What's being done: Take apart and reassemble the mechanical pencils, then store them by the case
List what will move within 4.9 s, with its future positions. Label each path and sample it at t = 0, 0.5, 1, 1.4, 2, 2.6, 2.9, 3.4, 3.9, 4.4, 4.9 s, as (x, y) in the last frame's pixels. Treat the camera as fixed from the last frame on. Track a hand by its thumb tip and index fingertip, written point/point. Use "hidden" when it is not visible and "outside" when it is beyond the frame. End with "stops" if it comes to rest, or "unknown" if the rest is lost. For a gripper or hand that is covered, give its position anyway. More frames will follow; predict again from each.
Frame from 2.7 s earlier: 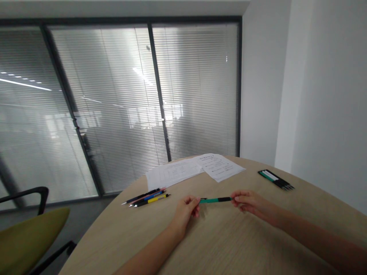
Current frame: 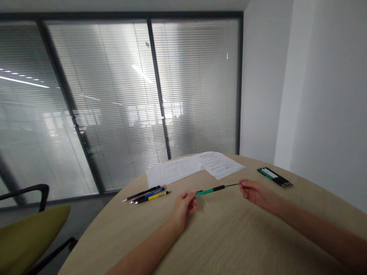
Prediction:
thin black refill: (232, 185) (232, 184) (231, 182) (230, 181) (230, 180) (227, 181) (228, 183) (229, 185) (227, 185) (225, 185) (223, 185)
right hand: (241, 185)/(240, 183) (243, 183)/(242, 181) (242, 181)/(241, 181) (241, 180)/(239, 179) (242, 175)/(241, 178) (242, 174)/(237, 176) (242, 175)/(241, 179) (240, 177)/(237, 180) (241, 177)/(237, 179) (241, 177)/(235, 180) (241, 185)/(238, 187)

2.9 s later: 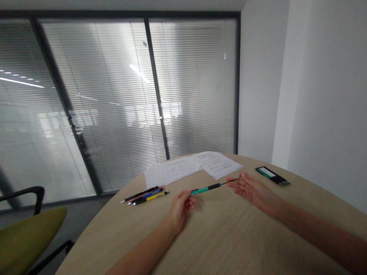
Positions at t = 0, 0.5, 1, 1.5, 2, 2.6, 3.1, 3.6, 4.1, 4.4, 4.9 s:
green pen barrel: (204, 189) (204, 191) (204, 190) (204, 190) (203, 189) (204, 190) (206, 192) (210, 198) (204, 193) (201, 193) (200, 193)
black pen grip section: (214, 186) (215, 188) (214, 187) (214, 187) (213, 186) (213, 187) (216, 190) (221, 198) (213, 192) (211, 194) (210, 193)
thin black refill: (227, 183) (227, 184) (225, 184) (224, 185) (221, 184) (221, 185) (228, 189) (229, 199) (228, 192) (228, 197) (234, 195)
small metal pen tip: hidden hidden hidden hidden (238, 183) (241, 187) (243, 191) stops
right hand: (240, 175)/(239, 179) (239, 177)/(235, 180) (239, 176)/(235, 179) (239, 176)/(233, 180) (239, 185)/(237, 187) (246, 195)/(243, 198) (244, 186)/(241, 188) (232, 198)/(233, 202) (238, 192)/(240, 196) (241, 197)/(244, 202) (244, 200)/(245, 204)

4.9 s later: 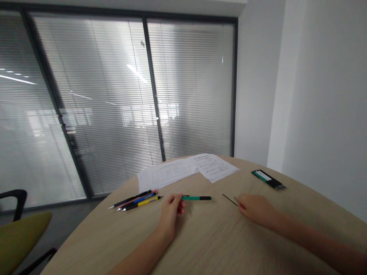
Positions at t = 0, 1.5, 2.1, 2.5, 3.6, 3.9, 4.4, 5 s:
black pen grip section: (205, 198) (199, 203) (204, 201) (205, 194) (203, 192) (204, 193) (209, 195) (226, 198)
thin black refill: (230, 200) (230, 198) (230, 196) (226, 193) stops
small white plastic pen insert: hidden (204, 207) (212, 205) stops
left hand: (183, 194)/(183, 200) (187, 188)/(185, 192) (186, 186)/(184, 191) (182, 190)/(181, 195) (180, 192)/(180, 196) stops
right hand: (241, 205)/(242, 209) (234, 203)/(237, 207) (235, 203)/(234, 204) (232, 207)/(231, 213) (215, 203)/(213, 205) (217, 201)/(213, 197) (214, 197)/(212, 196) (229, 202)/(227, 200)

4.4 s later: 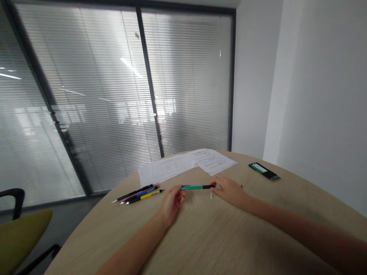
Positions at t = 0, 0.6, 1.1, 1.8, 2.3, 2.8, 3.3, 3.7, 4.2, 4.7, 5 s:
green pen barrel: (197, 187) (195, 185) (196, 185) (197, 185) (200, 189) (203, 191) (207, 194) (208, 196) (204, 191) (198, 185) (200, 189)
black pen grip section: (208, 186) (224, 190) (222, 193) hidden hidden hidden hidden (225, 189) stops
small white plastic pen insert: (212, 196) (212, 196) (212, 196) (216, 192) (217, 189) hidden hidden hidden hidden hidden hidden
left hand: (182, 185)/(182, 190) (180, 186)/(181, 188) (181, 186)/(181, 188) (181, 187)/(182, 188) (185, 187)/(185, 190) (189, 189)/(188, 191) (199, 203)/(199, 199) (201, 209)/(203, 204) (195, 205)/(197, 202) (193, 199)/(195, 197) (195, 201)/(196, 197)
right hand: (213, 189)/(211, 188) (227, 193)/(225, 191) (222, 196)/(220, 194) (217, 194)/(213, 195) (221, 191)/(216, 192) (223, 192)/(218, 196) (225, 188)/(221, 190) (226, 188)/(218, 187) (226, 191)/(217, 181) (230, 191)/(225, 192) (228, 194)/(224, 192)

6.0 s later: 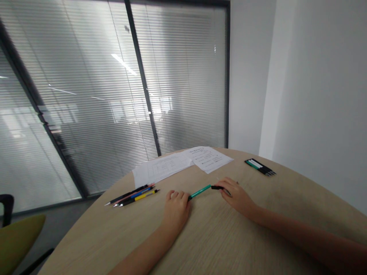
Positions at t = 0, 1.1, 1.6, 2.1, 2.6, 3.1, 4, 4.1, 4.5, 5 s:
green pen barrel: (200, 192) (204, 194) (207, 199) (200, 192) (186, 185) (185, 186) (189, 189) (190, 191) (191, 191) (196, 194)
black pen grip section: (217, 187) (217, 188) (214, 197) (210, 187) (190, 176) (193, 182) (197, 188) (198, 188) (200, 188) (205, 194)
thin black refill: (221, 184) (221, 184) (221, 184) (221, 184) (225, 187) (216, 193) (215, 190) (216, 191) (216, 191) (218, 193)
left hand: (188, 201)/(190, 200) (189, 203)/(194, 199) (193, 204)/(198, 200) (191, 200)/(195, 197) (185, 192)/(187, 190) (176, 192)/(179, 188) (180, 194)/(183, 191) (181, 195)/(184, 192) (181, 195)/(186, 193) (186, 198)/(191, 196)
right hand: (223, 190)/(214, 187) (222, 189)/(215, 187) (220, 196)/(213, 190) (222, 190)/(218, 180) (227, 190)/(229, 191) (225, 192)/(226, 196) stops

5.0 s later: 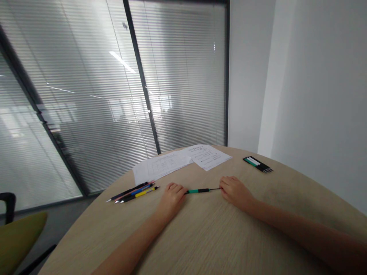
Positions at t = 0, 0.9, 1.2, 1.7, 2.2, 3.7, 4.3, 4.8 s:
green pen barrel: (195, 191) (182, 180) (173, 178) (184, 184) (193, 190) (195, 190) stops
black pen grip section: (204, 190) (183, 172) (170, 170) (187, 177) (200, 185) (203, 185) stops
thin black refill: (215, 189) (185, 163) (167, 162) hidden hidden (208, 182) hidden hidden
small metal pen tip: (233, 180) (233, 180) (228, 179) (220, 179) (212, 179) (210, 181) stops
left hand: (185, 194)/(190, 193) (181, 188)/(183, 187) (176, 184)/(177, 182) (182, 190)/(184, 188) (187, 195)/(189, 193) (189, 197)/(191, 194) stops
right hand: (222, 189)/(222, 191) (237, 177)/(227, 171) (232, 180)/(227, 180) (228, 183)/(228, 186) (216, 181)/(215, 180) stops

